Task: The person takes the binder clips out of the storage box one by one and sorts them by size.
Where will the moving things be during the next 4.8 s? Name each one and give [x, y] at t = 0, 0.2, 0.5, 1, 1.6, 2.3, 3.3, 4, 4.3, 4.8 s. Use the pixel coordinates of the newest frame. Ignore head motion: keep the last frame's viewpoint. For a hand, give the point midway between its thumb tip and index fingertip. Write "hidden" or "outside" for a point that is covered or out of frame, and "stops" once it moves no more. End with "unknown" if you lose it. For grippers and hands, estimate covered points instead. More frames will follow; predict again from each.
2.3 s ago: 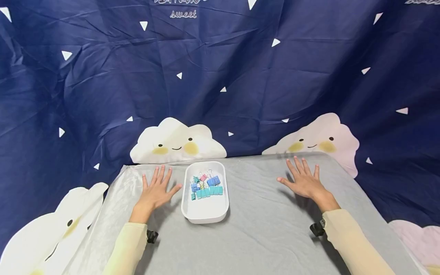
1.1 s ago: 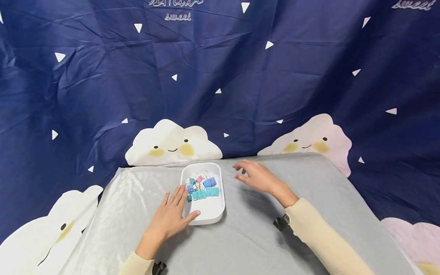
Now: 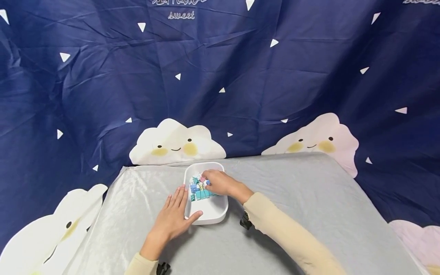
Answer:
large teal binder clip: [202, 195] [202, 195] [201, 198] [200, 201] [203, 198] [204, 196] [220, 179] [242, 166] [245, 164] [247, 163]
right hand: [209, 183] [208, 187] [209, 195] [210, 196] [210, 194] [212, 191] [230, 175] [252, 163] [255, 162] [255, 161]

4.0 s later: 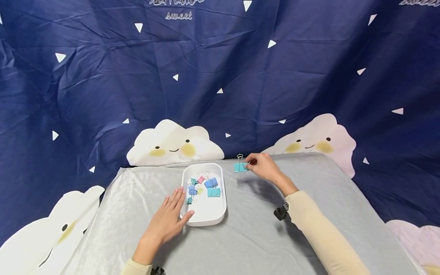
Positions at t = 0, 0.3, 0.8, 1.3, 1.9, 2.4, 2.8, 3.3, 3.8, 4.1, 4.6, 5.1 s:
right hand: [250, 164] [253, 162] [254, 161] [253, 164] [253, 170] [252, 171] [252, 170] [253, 168] [247, 164] [240, 163] [224, 167] [212, 176]

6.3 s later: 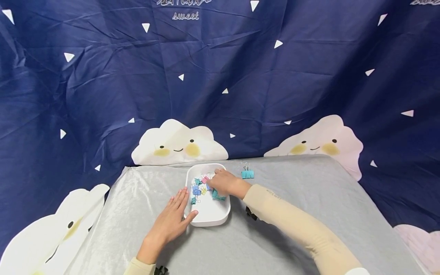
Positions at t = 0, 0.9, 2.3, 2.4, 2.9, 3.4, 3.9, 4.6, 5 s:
large teal binder clip: [218, 195] [215, 191] [219, 181] [219, 181] [227, 175] [238, 168] [251, 166] [264, 167] [267, 168]
right hand: [221, 190] [219, 190] [224, 177] [224, 176] [233, 170] [246, 164] [260, 162] [274, 163] [276, 165]

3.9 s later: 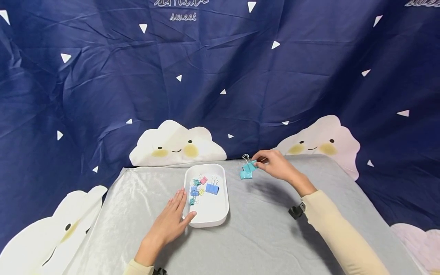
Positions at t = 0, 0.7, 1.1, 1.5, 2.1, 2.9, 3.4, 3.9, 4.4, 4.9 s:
large teal binder clip: [250, 166] [262, 167] [265, 168] [265, 171] stops
right hand: [258, 163] [272, 163] [274, 165] [273, 167] [273, 169] [269, 164] [242, 162] [218, 169] [210, 179] [216, 190]

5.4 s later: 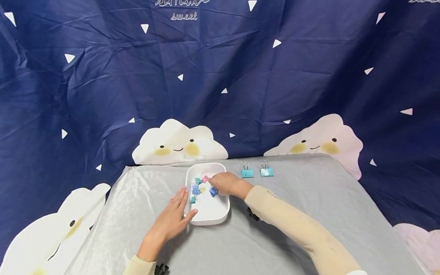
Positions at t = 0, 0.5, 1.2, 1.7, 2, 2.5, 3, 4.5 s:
large blue binder clip: [214, 192] [212, 189] [216, 186] [218, 183] [222, 179] [231, 174] [247, 169] [282, 168]
right hand: [222, 189] [218, 189] [221, 182] [224, 178] [229, 174] [239, 170] [256, 165] [292, 164]

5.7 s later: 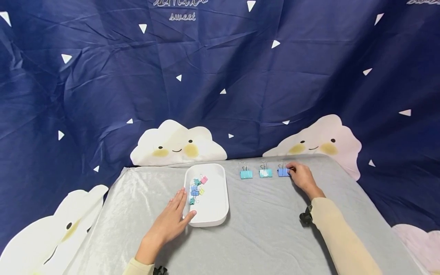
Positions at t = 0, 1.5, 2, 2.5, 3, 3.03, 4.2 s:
right hand: [293, 168] [294, 166] [275, 160] [247, 159] [222, 164] [220, 165] [202, 192]

